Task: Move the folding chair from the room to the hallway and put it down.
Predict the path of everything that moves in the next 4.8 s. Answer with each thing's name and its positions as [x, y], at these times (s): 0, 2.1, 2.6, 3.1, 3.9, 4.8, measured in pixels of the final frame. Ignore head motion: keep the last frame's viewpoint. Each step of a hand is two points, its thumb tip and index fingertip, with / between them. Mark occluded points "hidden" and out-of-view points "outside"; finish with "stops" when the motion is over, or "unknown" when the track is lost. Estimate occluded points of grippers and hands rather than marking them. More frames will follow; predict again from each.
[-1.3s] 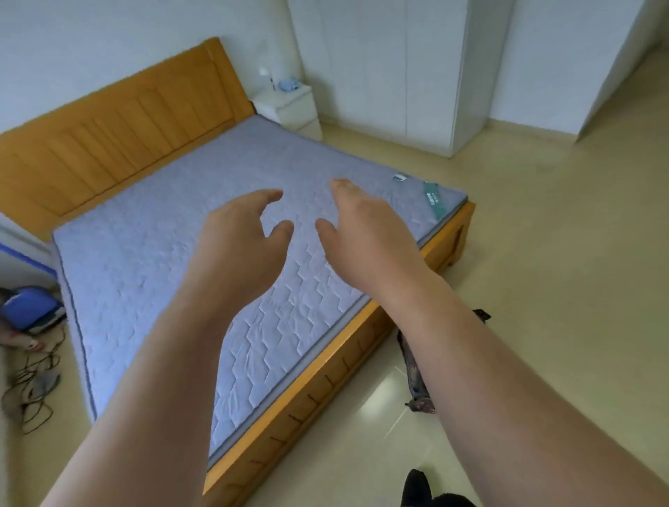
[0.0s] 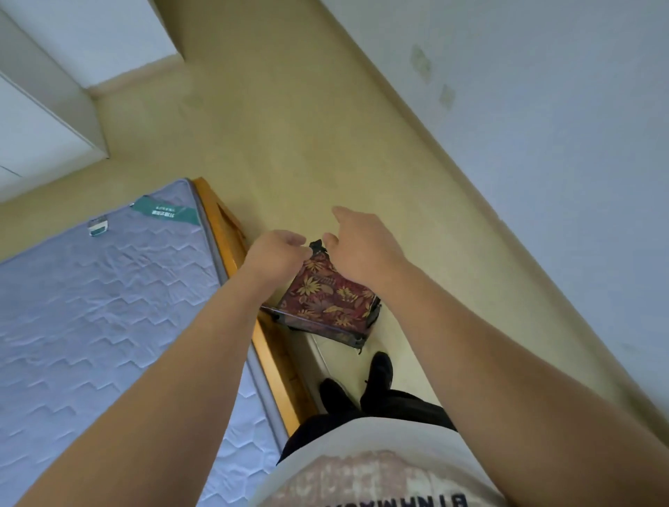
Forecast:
red floral folding chair: [326, 298] hidden [328, 274] [323, 223] [305, 99] [288, 45]

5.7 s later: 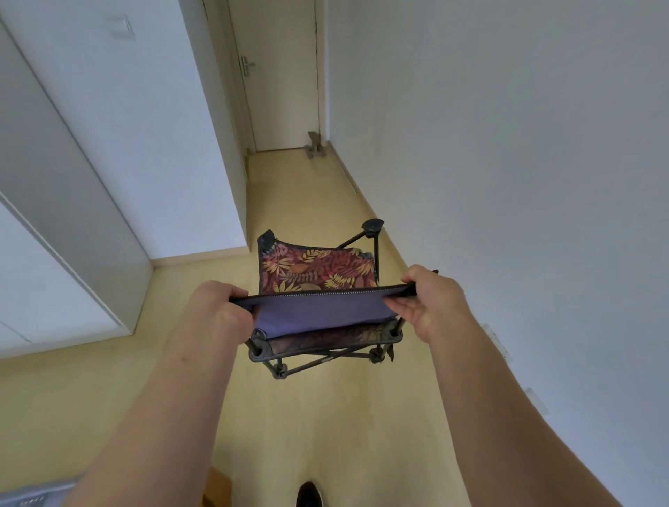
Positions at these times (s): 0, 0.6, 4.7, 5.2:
red floral folding chair: [321, 295] [285, 209] [281, 66] [277, 66]
left hand: [251, 299]/[245, 294] [236, 215]/[234, 208] [268, 65]/[265, 59] [264, 67]/[264, 64]
right hand: [399, 280]/[402, 278] [343, 200]/[346, 201] [297, 66]/[298, 67] [292, 67]/[293, 67]

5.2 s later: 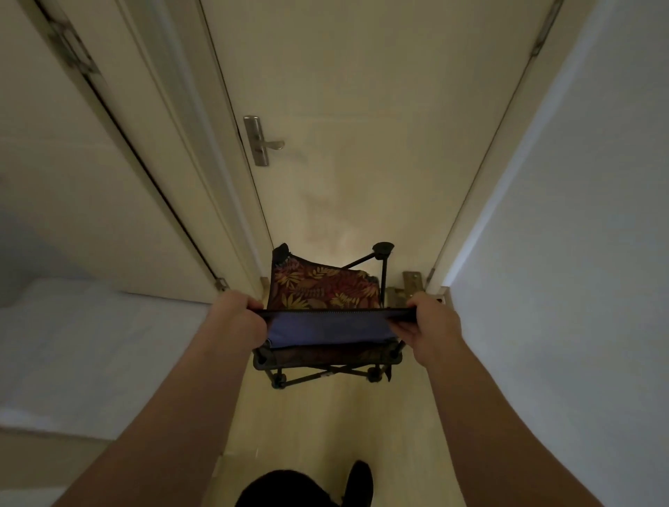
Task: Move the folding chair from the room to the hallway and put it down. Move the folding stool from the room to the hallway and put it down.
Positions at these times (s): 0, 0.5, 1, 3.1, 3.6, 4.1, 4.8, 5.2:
red floral folding chair: [326, 312] [312, 234] [313, 236] hidden [327, 252] stops
left hand: [256, 313]/[256, 308] [263, 236]/[264, 228] [274, 239]/[272, 233] unknown
right hand: [403, 304]/[406, 304] [364, 233]/[367, 233] [357, 247]/[358, 247] unknown

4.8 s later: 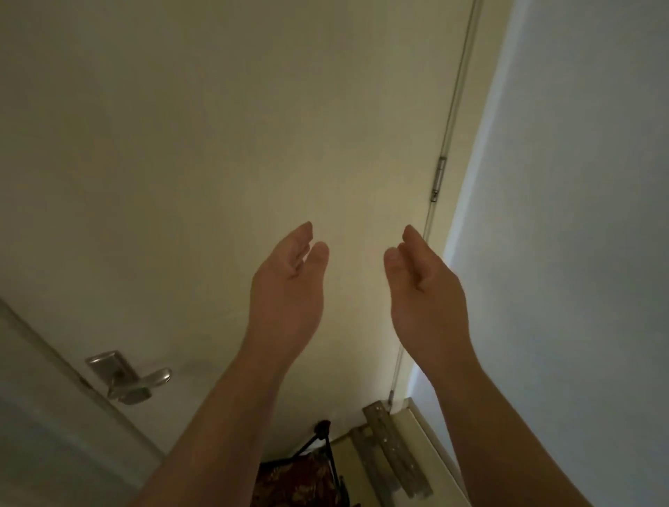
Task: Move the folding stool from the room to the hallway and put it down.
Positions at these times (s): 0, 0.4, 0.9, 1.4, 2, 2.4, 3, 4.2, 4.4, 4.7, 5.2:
left hand: [320, 243]/[309, 219] [490, 313]/[503, 257] unknown
right hand: [392, 247]/[410, 218] [553, 351]/[623, 297] unknown

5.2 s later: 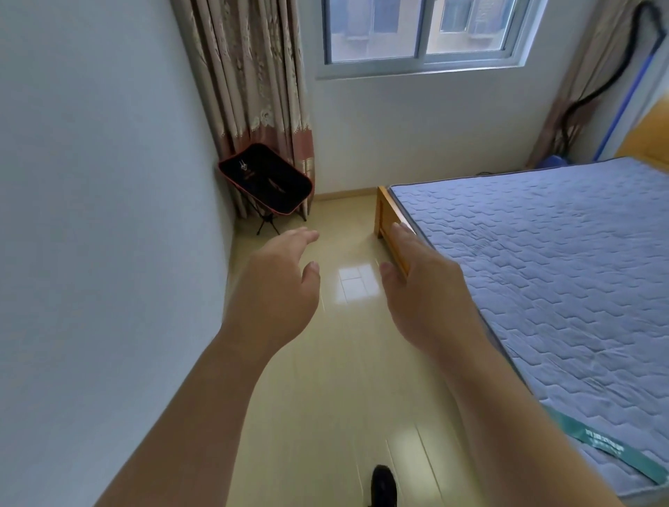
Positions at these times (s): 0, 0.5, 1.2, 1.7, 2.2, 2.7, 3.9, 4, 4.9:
left hand: [312, 262]/[316, 229] [340, 147]/[342, 129] [313, 95]/[314, 87] [325, 83]/[326, 77] [302, 78]/[301, 74] [282, 77]/[280, 74] [260, 108]/[256, 109] [260, 110]/[257, 112] [273, 138]/[270, 143]
right hand: [385, 261]/[394, 219] [379, 143]/[384, 121] [341, 96]/[343, 83] [346, 83]/[347, 73] [326, 73]/[324, 73] [299, 67]/[295, 64] [259, 103]/[254, 105] [258, 106]/[255, 112] [260, 139]/[258, 142]

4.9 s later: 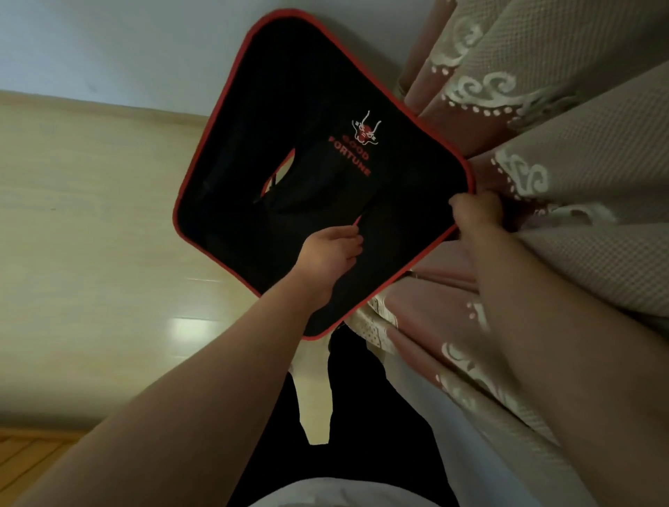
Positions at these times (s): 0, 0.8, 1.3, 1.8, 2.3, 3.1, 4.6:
black folding seat with red trim: [314, 183] [281, 172] [230, 193] [197, 214] [163, 213] [130, 190] [83, 225]
left hand: [358, 250]/[357, 234] [322, 258]/[326, 252] [266, 291]/[267, 282] [153, 361]/[158, 354] [18, 380]/[31, 369] outside outside
right hand: [448, 199]/[463, 191] [381, 229]/[399, 202] [288, 266]/[295, 271] [169, 325]/[177, 323] [23, 358]/[54, 351] outside/[30, 199] outside

